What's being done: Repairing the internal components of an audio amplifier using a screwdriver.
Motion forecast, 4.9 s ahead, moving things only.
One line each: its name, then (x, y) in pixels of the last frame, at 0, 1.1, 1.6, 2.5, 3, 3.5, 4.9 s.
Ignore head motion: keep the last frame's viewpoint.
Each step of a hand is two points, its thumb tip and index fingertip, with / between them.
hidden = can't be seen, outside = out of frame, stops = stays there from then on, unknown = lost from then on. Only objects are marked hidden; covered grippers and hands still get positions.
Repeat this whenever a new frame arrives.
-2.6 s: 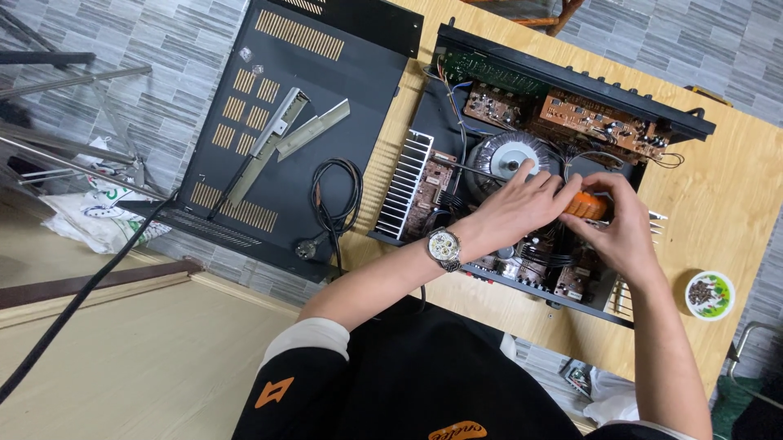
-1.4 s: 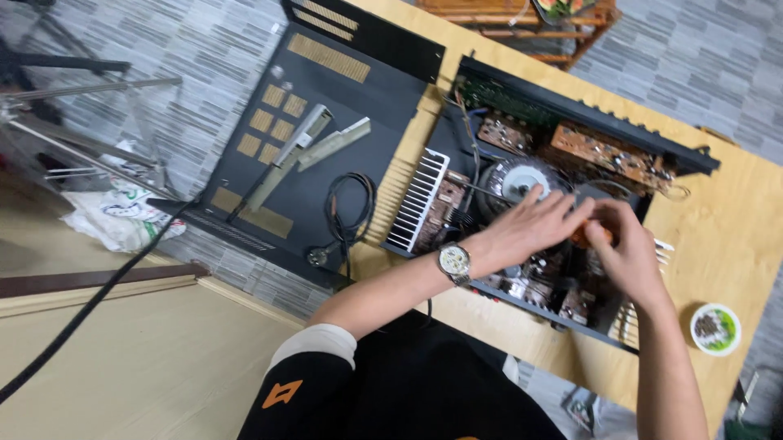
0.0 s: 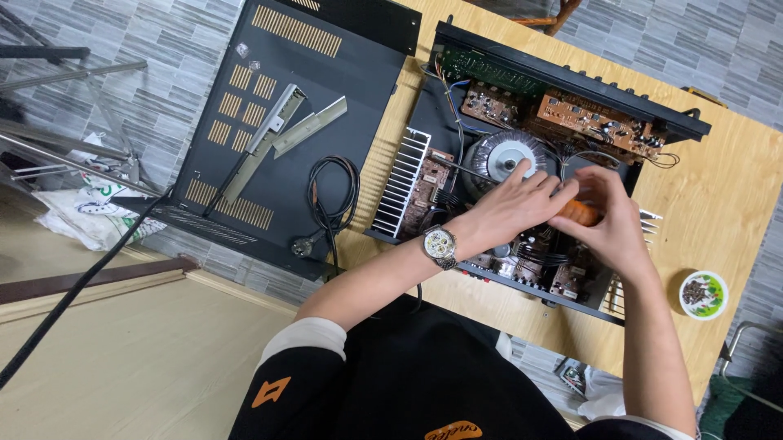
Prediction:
orange and black handled screwdriver: (574, 211) (574, 203) (575, 197) (570, 195) (570, 201) (595, 223) (587, 241)
left hand: (518, 203)/(571, 186) (529, 194)/(564, 188) (530, 192)/(562, 177) (521, 196)/(537, 180) (437, 159)/(432, 153) (434, 163)/(435, 151) (438, 174)/(439, 159)
right hand: (551, 223)/(578, 173) (557, 217)/(573, 180) (555, 211)/(575, 176) (565, 206)/(571, 184) (562, 213)/(568, 188) (591, 242)/(607, 207) (601, 253)/(594, 229)

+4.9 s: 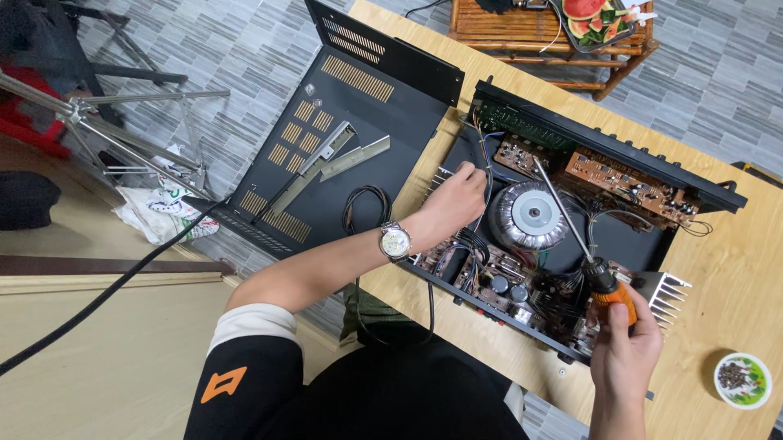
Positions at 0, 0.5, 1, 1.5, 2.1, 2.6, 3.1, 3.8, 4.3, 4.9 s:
orange and black handled screwdriver: (607, 292) (613, 291) (610, 291) (611, 292) (610, 291) (587, 320) (560, 309) (549, 308) stops
left hand: (465, 209)/(468, 196) (457, 201)/(490, 194) (372, 139)/(377, 134) (359, 131)/(369, 131) (363, 133)/(373, 132) (468, 263)/(464, 274) (527, 310)/(545, 294) (515, 309)/(534, 292) (520, 303)/(536, 281) (554, 390)/(588, 399)
right hand: (620, 305)/(616, 282) (624, 304)/(622, 280) (620, 304)/(619, 282) (621, 306)/(621, 284) (621, 306)/(620, 284) (587, 329)/(587, 311) (562, 318)/(562, 303) (546, 318)/(550, 303) (542, 325)/(552, 299) (548, 323)/(559, 302)

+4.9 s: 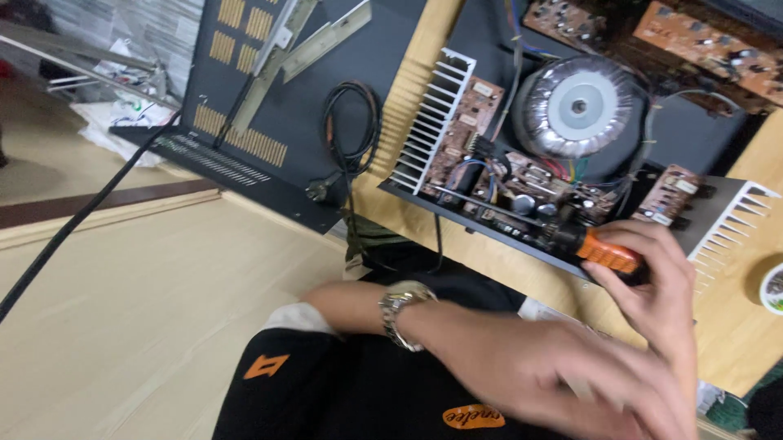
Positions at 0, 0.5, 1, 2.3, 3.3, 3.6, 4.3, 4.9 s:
orange and black handled screwdriver: (591, 247) (599, 242) (603, 265) (589, 252) (591, 250) (590, 253) (599, 250) (597, 249)
left hand: (608, 405)/(654, 416) (643, 426)/outside (569, 272)/(607, 250) (568, 261)/(577, 239) (560, 257)/(577, 238) (566, 259)/(579, 237) stops
right hand: (586, 264)/(604, 238) (611, 250)/(611, 228) (583, 272)/(618, 246) (587, 272)/(605, 243) (600, 264)/(607, 235) (586, 273)/(605, 238) (600, 263)/(600, 239) (599, 262)/(607, 231)

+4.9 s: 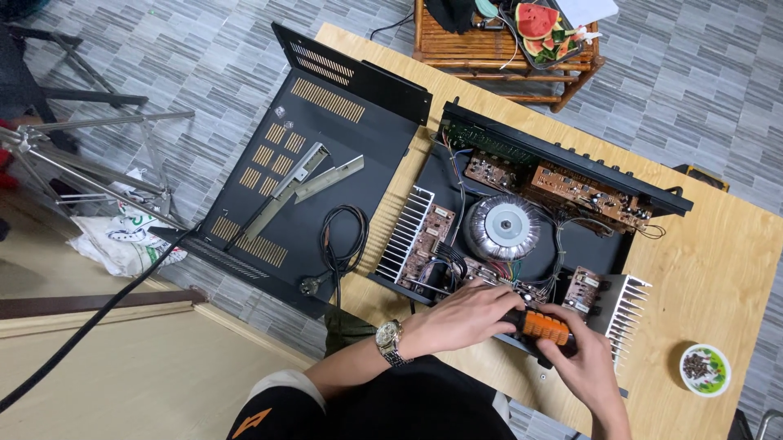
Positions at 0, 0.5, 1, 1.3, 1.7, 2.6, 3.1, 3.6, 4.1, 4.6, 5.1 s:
right hand: (539, 337)/(541, 312) (544, 330)/(540, 313) (536, 340)/(536, 311) (537, 339)/(535, 315) (534, 343)/(533, 317) (532, 344)/(536, 315) (536, 341)/(536, 312) (539, 335)/(534, 316) (526, 342)/(532, 317) (524, 343)/(532, 313) (531, 339)/(539, 308)

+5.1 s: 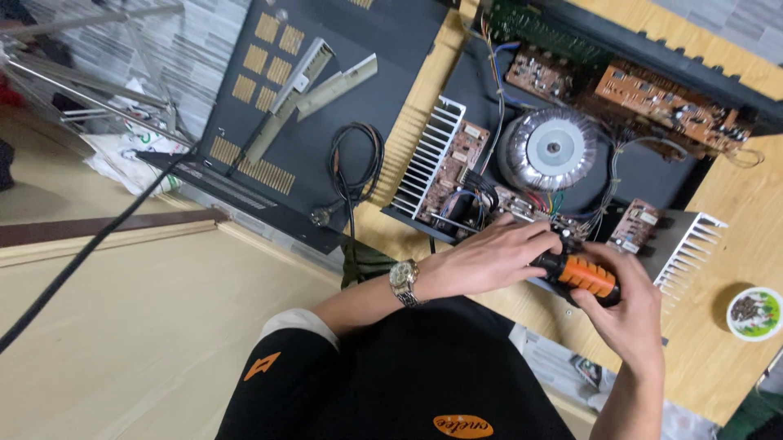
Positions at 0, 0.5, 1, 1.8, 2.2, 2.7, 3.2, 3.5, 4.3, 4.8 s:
right hand: (572, 288)/(586, 252) (588, 277)/(581, 258) (574, 285)/(580, 257) (579, 285)/(582, 260) (574, 288)/(580, 262) (575, 291)/(584, 261) (580, 286)/(587, 255) (572, 293)/(583, 261) stops

